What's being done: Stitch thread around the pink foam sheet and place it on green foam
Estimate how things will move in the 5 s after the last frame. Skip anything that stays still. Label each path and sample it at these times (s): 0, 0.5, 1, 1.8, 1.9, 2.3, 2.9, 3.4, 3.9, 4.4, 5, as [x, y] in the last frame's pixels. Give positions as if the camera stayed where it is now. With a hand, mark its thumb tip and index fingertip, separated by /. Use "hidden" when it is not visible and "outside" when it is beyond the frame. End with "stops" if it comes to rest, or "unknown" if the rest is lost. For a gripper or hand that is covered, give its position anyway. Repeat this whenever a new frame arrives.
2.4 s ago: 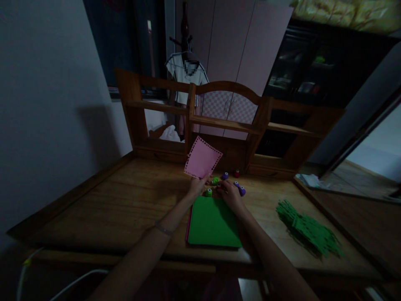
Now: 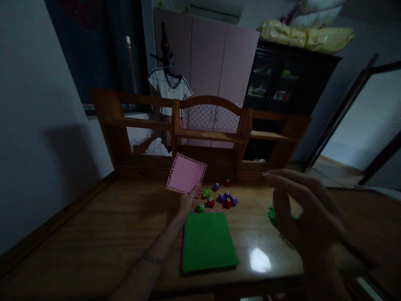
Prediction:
pink foam sheet with perforated edges: [186, 175] [174, 175] [178, 176] [195, 174] [197, 174] [201, 175] [205, 175] [205, 175] [204, 175] [209, 178] [213, 184]
small purple craft punch: [221, 198] [221, 198] [221, 198] [215, 190] [215, 191] [214, 192] [214, 190] [213, 191] [211, 193] [212, 193] [213, 195]
left hand: [198, 186]/[199, 190] [188, 182]/[194, 188] [191, 183]/[196, 189] [201, 186]/[203, 189] unknown
right hand: [273, 191]/[266, 178] [234, 186]/[231, 184] [221, 197]/[223, 196] [217, 196]/[217, 191] [215, 197]/[216, 192] [214, 198]/[215, 193] [214, 197]/[216, 192] [214, 198]/[216, 192] [213, 200]/[214, 191] stops

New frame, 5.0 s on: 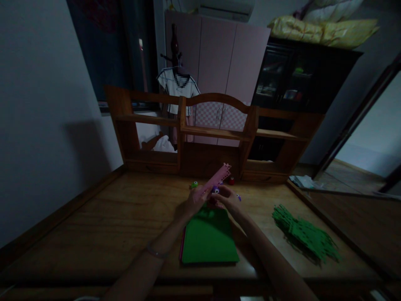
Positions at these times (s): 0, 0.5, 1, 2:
pink foam sheet with perforated edges: [216, 180] [209, 174] [212, 175] [213, 176]

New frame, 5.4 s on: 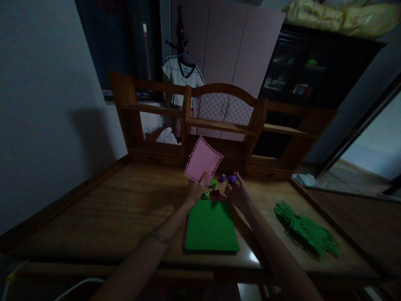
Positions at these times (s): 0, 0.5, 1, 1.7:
small purple craft punch: [233, 179] [236, 179] [222, 181] [219, 181]
right hand: [238, 173]/[231, 183] [238, 174]/[233, 183] [222, 184]/[221, 182] [223, 181]/[219, 183]

